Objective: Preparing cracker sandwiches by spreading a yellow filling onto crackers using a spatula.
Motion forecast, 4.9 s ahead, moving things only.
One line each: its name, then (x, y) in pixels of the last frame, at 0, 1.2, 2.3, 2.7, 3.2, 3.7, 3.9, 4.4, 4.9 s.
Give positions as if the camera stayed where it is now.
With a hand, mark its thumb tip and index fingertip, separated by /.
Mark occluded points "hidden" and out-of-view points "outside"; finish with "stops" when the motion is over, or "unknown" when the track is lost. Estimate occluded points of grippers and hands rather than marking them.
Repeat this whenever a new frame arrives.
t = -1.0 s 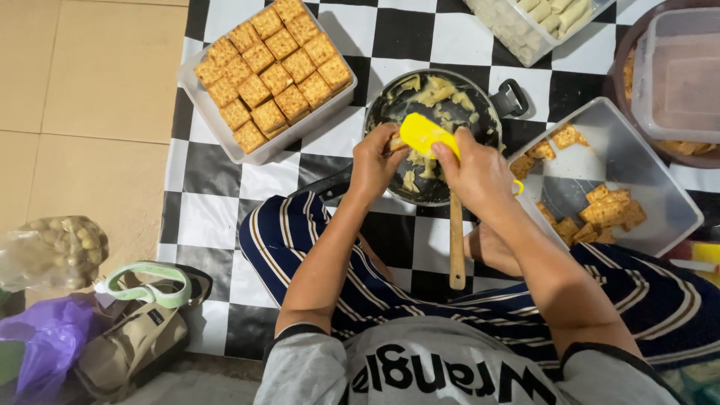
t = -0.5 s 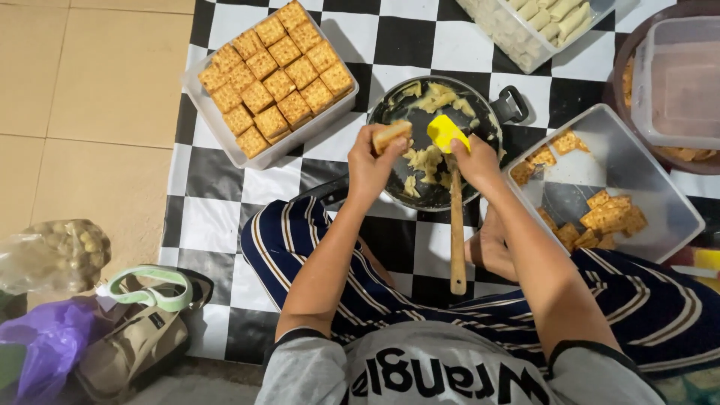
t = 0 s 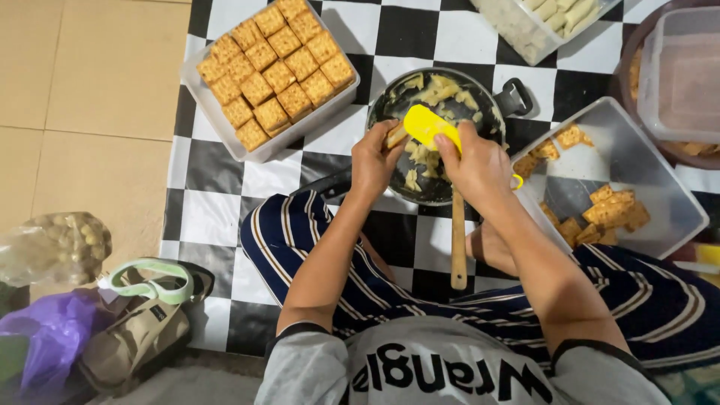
right hand: (437, 141)/(459, 142) (448, 135)/(466, 143) (441, 137)/(459, 141) (438, 141)/(457, 150) (441, 142)/(458, 152) (453, 139)/(462, 150) (452, 135)/(466, 151) (429, 147)/(450, 153) (443, 143)/(450, 149)

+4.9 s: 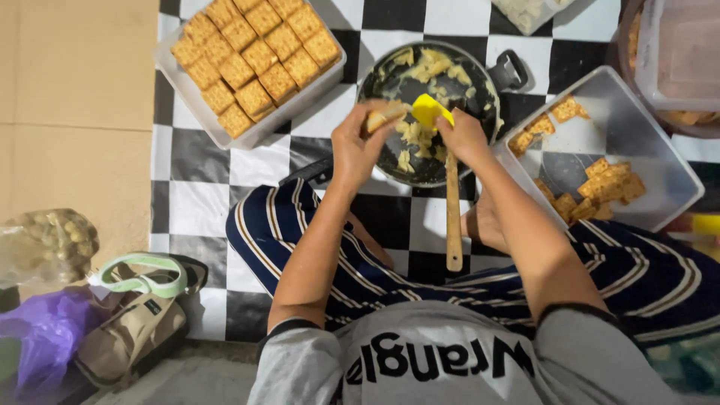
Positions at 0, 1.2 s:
right hand: (439, 119)/(447, 124) (441, 110)/(466, 111)

